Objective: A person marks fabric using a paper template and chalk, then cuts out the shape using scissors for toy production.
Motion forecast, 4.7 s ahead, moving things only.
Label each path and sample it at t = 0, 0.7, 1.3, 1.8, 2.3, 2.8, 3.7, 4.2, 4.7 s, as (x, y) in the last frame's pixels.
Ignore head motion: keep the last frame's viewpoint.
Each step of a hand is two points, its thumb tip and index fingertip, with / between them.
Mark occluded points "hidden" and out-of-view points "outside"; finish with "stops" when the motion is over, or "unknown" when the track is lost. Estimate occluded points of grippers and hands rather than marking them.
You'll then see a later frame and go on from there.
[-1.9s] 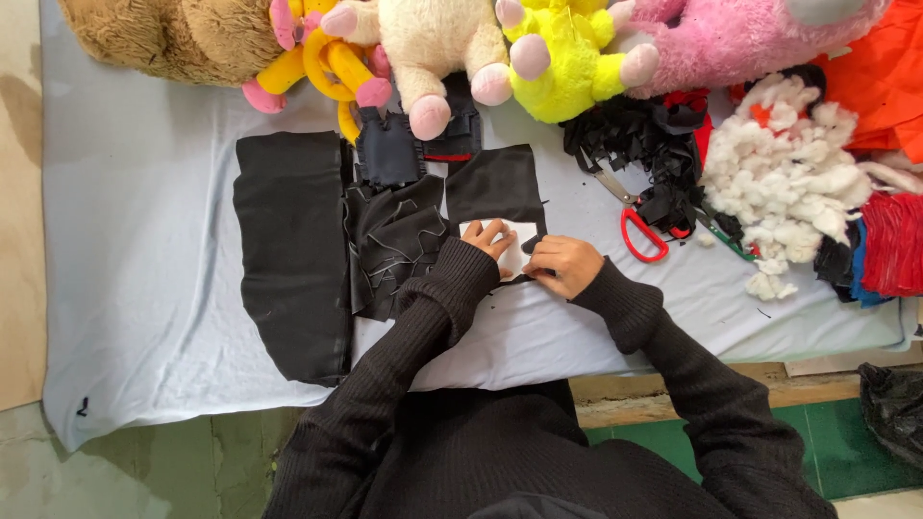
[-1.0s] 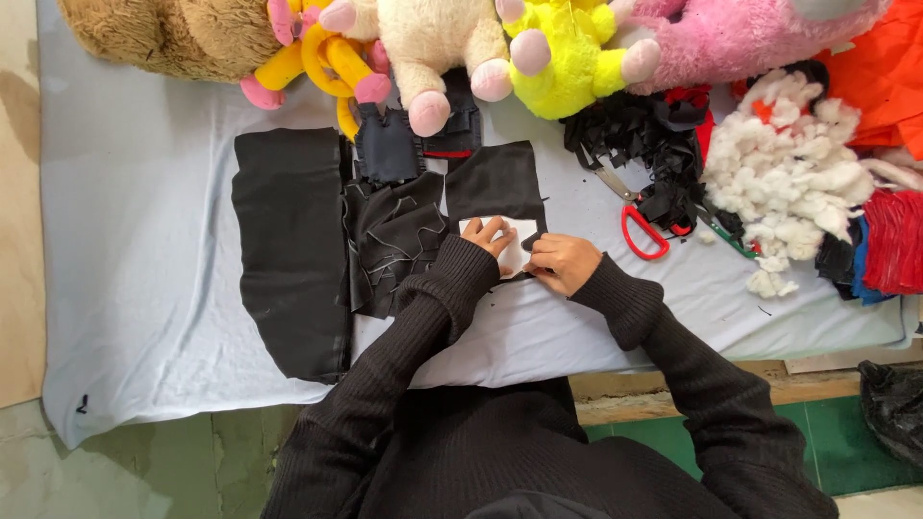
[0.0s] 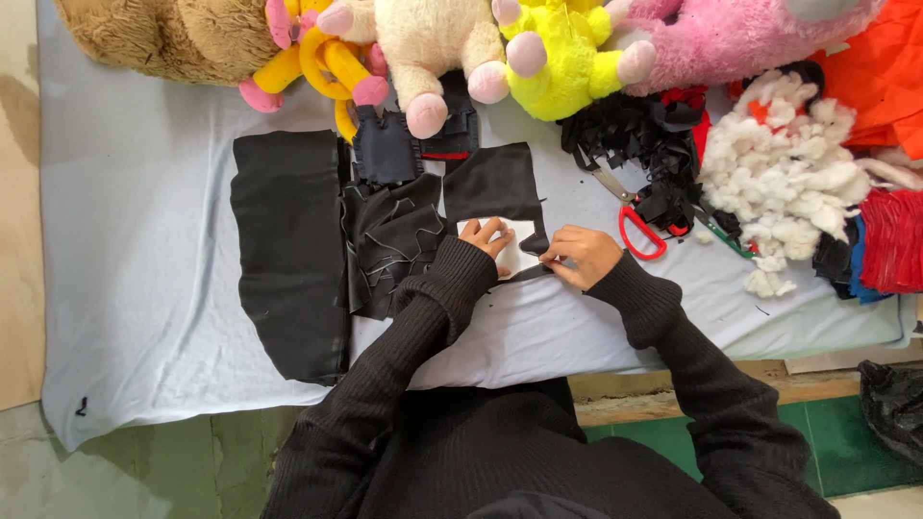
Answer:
pale green round chalk: (541, 259) (540, 224) (466, 231) hidden hidden hidden hidden hidden hidden
left hand: (506, 273)/(509, 236) (505, 253)/(511, 229) (519, 263)/(508, 242) (525, 275)/(510, 253) (530, 281)/(518, 250) (519, 275)/(525, 238) (514, 271)/(521, 242) (525, 273)/(521, 240) (523, 274)/(518, 233)
right hand: (548, 261)/(554, 261) (544, 228)/(547, 225) (469, 235)/(475, 235) (442, 247)/(460, 254) (437, 250)/(454, 257) (445, 232)/(461, 238) (446, 221)/(461, 226) (444, 236)/(461, 242) (440, 227)/(456, 231)

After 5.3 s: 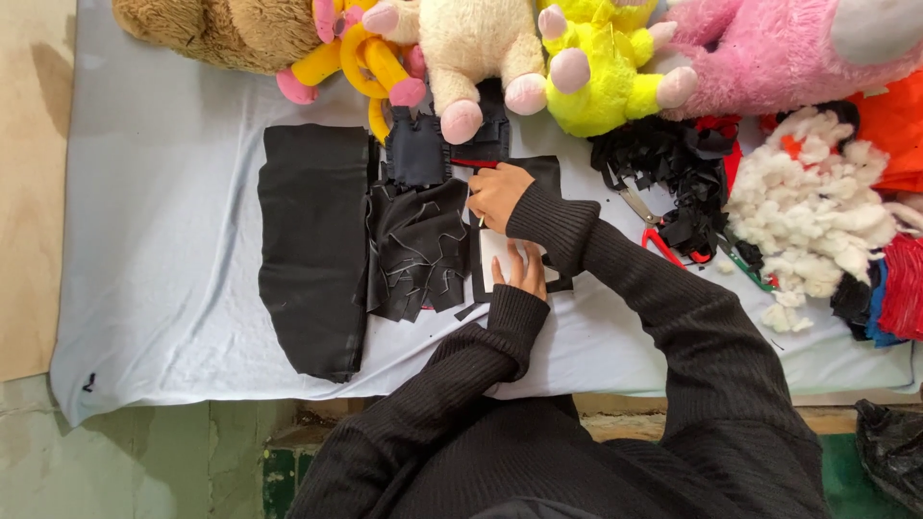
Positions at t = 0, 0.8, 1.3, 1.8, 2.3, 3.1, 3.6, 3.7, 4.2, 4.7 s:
pale green round chalk: (482, 222) (528, 189) (546, 206) hidden hidden hidden (481, 244) (485, 246) (472, 262) (481, 245)
left hand: (529, 271)/(531, 249) (502, 232)/(507, 243) (521, 266)/(518, 252) (539, 287)/(524, 252) (527, 298)/(514, 252) (518, 323)/(512, 261) (530, 312)/(530, 248) (531, 310)/(532, 248) (548, 291)/(527, 250) (488, 280)/(492, 270)
right hand: (479, 213)/(487, 213) (526, 197)/(537, 203) (547, 211)/(554, 213) (485, 247)/(501, 251) (476, 244)/(498, 246) (477, 255)/(491, 256) (475, 241)/(487, 238) (476, 243)/(484, 239) (476, 270)/(476, 256) (486, 243)/(488, 240)

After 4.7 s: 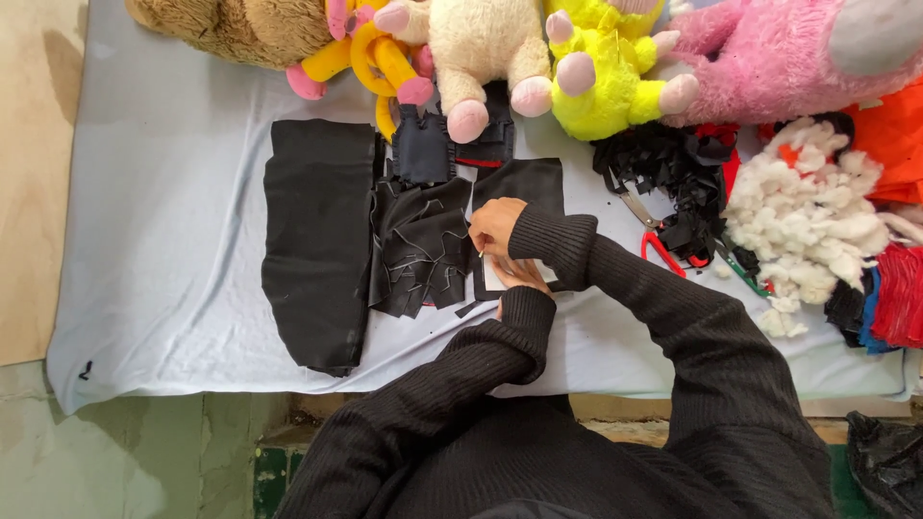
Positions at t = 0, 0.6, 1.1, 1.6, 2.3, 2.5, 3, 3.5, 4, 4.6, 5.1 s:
pale green round chalk: (480, 252) (480, 279) (477, 279) (474, 266) (538, 263) (528, 288) (534, 298) (512, 298) (485, 295) (556, 271) (573, 267)
left hand: (486, 287)/(489, 277) (507, 309)/(499, 289) (542, 303)/(520, 285) (534, 300)/(525, 258) (495, 264)/(495, 259) (495, 275)/(503, 261) (493, 287)/(513, 259) (494, 286)/(513, 257) (490, 282)/(513, 258) (495, 283)/(511, 251) (497, 260)/(505, 226)
right hand: (485, 251)/(487, 248) (482, 272)/(482, 274) (480, 277)/(478, 278) (479, 267)/(479, 263) (539, 266)/(540, 258) (529, 290)/(529, 286) (536, 299)/(537, 299) (513, 299)/(511, 298) (490, 298)/(490, 298) (560, 279)/(558, 270) (640, 265)/(649, 239)

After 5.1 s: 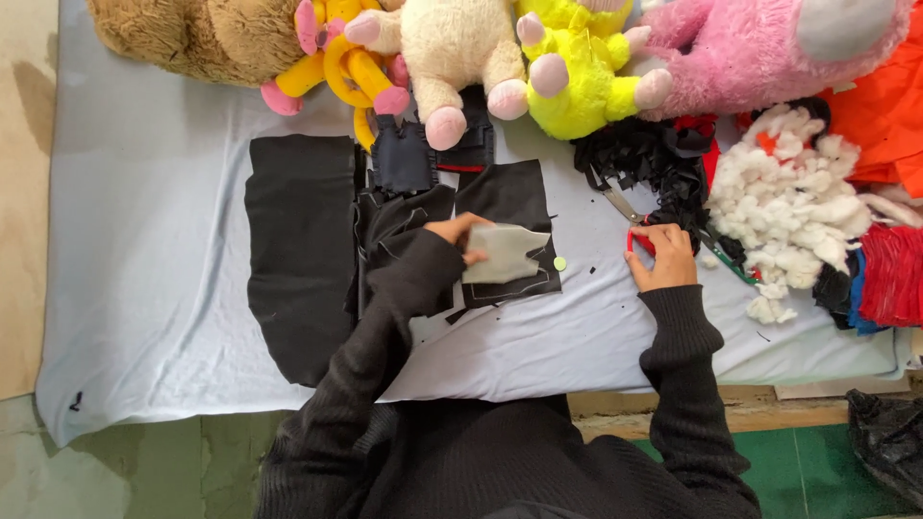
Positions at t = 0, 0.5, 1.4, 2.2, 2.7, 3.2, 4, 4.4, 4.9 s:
white paper template: (505, 254) (398, 260) stops
red-handled scissors: (636, 229) (637, 228) (601, 246) (585, 244) (568, 240) (602, 238) (579, 219) stops
left hand: (482, 261)/(488, 227) (377, 245)/(358, 194) (473, 272)/(469, 211) (561, 284)/(555, 261) (566, 282)/(564, 263) (529, 270)/(521, 277) (539, 275)/(525, 277) (527, 268)/(544, 248) (524, 270)/(539, 248)
right hand: (625, 257)/(631, 232) (643, 264)/(651, 241) (606, 266)/(622, 241) (575, 262)/(591, 242) (559, 265)/(574, 234) (608, 266)/(607, 250) (592, 227)/(588, 233) (589, 226)/(588, 232) (592, 238)/(596, 234)

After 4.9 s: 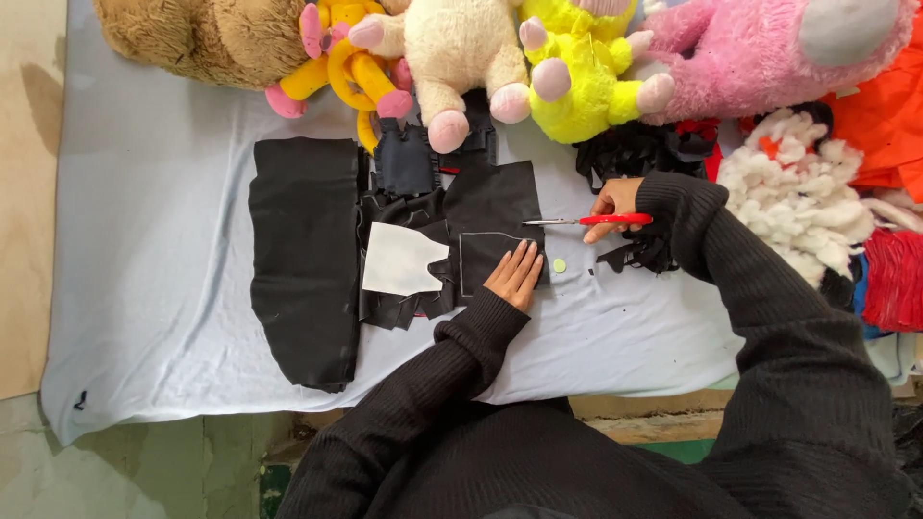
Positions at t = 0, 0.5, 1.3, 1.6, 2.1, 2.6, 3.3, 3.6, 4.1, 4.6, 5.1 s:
red-handled scissors: (587, 221) (580, 225) (568, 227) (567, 229) (573, 231) (571, 240) (560, 261) (559, 281) (560, 282) (574, 283) (593, 283)
small black fabric piece: (495, 232) (495, 235) (499, 237) (499, 237) (505, 237) (507, 241) (479, 258) (472, 257) (467, 257) (477, 255) (481, 256)
left hand: (529, 274)/(545, 252) (538, 278)/(555, 256) (542, 287)/(559, 264) (542, 287)/(557, 263) (529, 276)/(524, 247) (488, 251)/(473, 209) (484, 257)/(483, 226) (474, 258)/(479, 228) (455, 230)/(464, 223) (497, 267)/(489, 214) (497, 275)/(494, 217)
right hand: (598, 243)/(603, 238) (586, 248)/(597, 246) (571, 245)/(578, 250) (575, 252)/(582, 247) (578, 258)/(594, 251) (576, 266)/(586, 260) (572, 286)/(562, 280) (571, 311)/(558, 299) (564, 302)/(554, 301) (578, 309)/(571, 302) (602, 312)/(587, 304)

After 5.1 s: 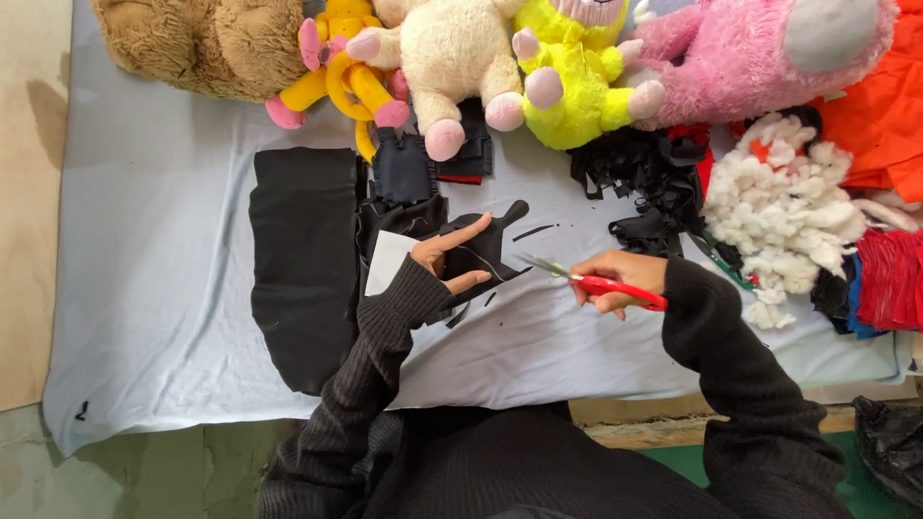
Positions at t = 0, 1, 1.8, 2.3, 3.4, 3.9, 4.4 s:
red-handled scissors: (587, 281) (552, 288) (556, 285) (551, 292) (546, 293) (550, 290) (541, 295)
small black fabric piece: (476, 255) (485, 259) (478, 265) (481, 264) (488, 263) (485, 262) (493, 275)
left hand: (492, 274)/(488, 217) (502, 283)/(499, 221) (475, 263)/(482, 227) (488, 276)/(493, 232) (492, 283)/(500, 236) (488, 274)/(497, 223) (505, 293)/(513, 231)
right hand: (596, 310)/(582, 303) (554, 305)/(551, 310) (553, 298)/(562, 307) (558, 320)/(550, 309) (544, 310)/(557, 313) (548, 309)/(557, 311) (545, 322)/(540, 311)

